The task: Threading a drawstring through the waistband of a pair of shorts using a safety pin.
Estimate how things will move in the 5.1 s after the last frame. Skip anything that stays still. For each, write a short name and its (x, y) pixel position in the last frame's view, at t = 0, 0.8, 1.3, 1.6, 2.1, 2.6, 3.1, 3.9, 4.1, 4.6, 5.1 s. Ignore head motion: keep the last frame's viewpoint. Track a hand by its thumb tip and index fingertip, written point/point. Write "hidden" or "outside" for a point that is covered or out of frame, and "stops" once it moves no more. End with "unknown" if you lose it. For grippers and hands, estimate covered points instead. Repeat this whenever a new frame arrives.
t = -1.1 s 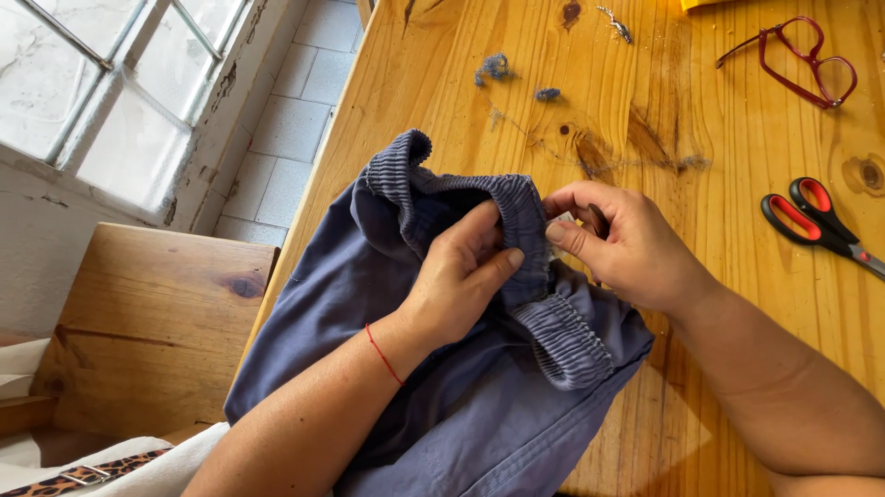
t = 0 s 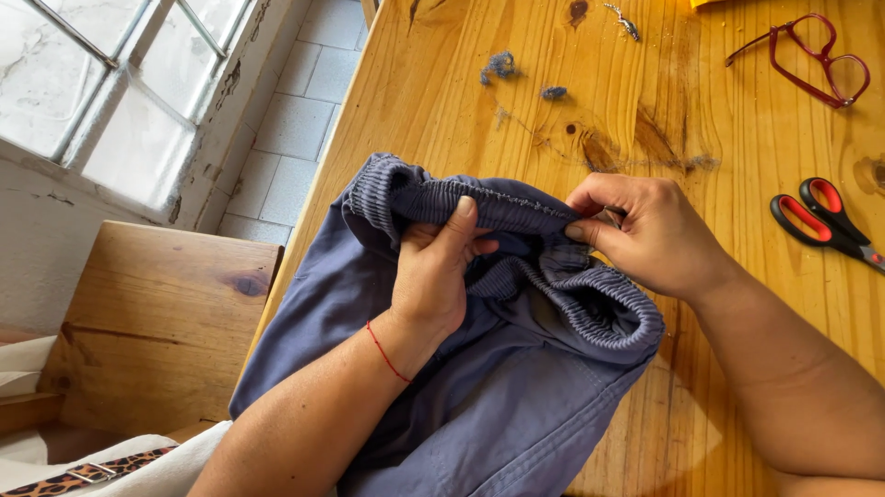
blue shorts with elastic waistband: (477, 345) (481, 332) (480, 330) (479, 330) (478, 350) (470, 341) (493, 328) (494, 323) (492, 327) (451, 349) (453, 337)
small silver scissors: (611, 218) (623, 191) (620, 192) (619, 194) (614, 202) (806, 248) (762, 208) (755, 209) (746, 182) (624, 330) (536, 392)
left hand: (472, 195)/(484, 206) (380, 169)/(405, 164) (359, 163)/(397, 165) (359, 162)/(409, 163) (522, 240)/(481, 206) (493, 272)/(483, 210) (409, 231)/(388, 245) (390, 218)/(369, 240) (400, 223)/(381, 239) (502, 220)/(485, 249) (505, 176)/(490, 185)
right hand: (566, 222)/(564, 216) (590, 214)/(593, 207) (589, 213)/(595, 208) (588, 216)/(594, 211) (576, 213)/(573, 193) (621, 289)/(604, 251) (695, 182)/(713, 204) (686, 183)/(699, 198) (674, 190)/(689, 203) (530, 470)/(580, 439) outside/(485, 490)

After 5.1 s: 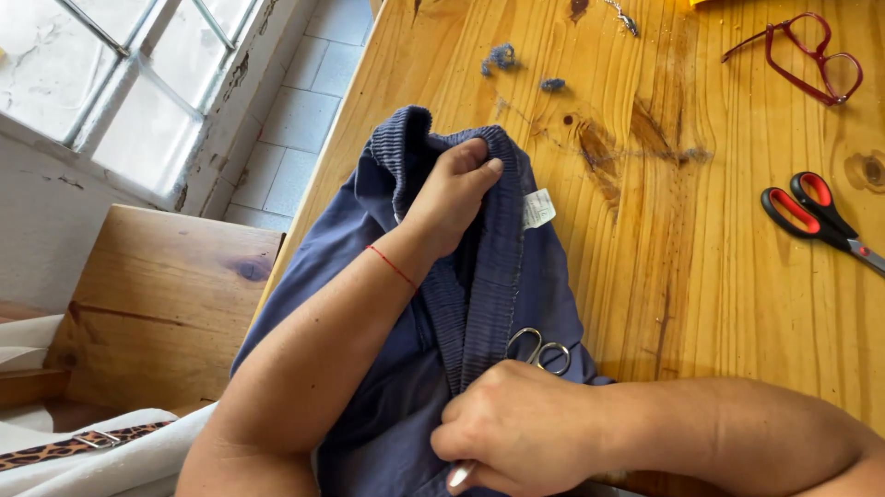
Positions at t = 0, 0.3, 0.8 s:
blue shorts with elastic waistband: (449, 311) (464, 313) (431, 279)
small silver scissors: (528, 364) (492, 381) (571, 242)
left hand: (505, 160)/(491, 167) (571, 181)/(552, 198) (549, 209)/(534, 218)
right hand: (448, 485)/(475, 454) (383, 479)/(403, 458) (550, 255)/(527, 201)

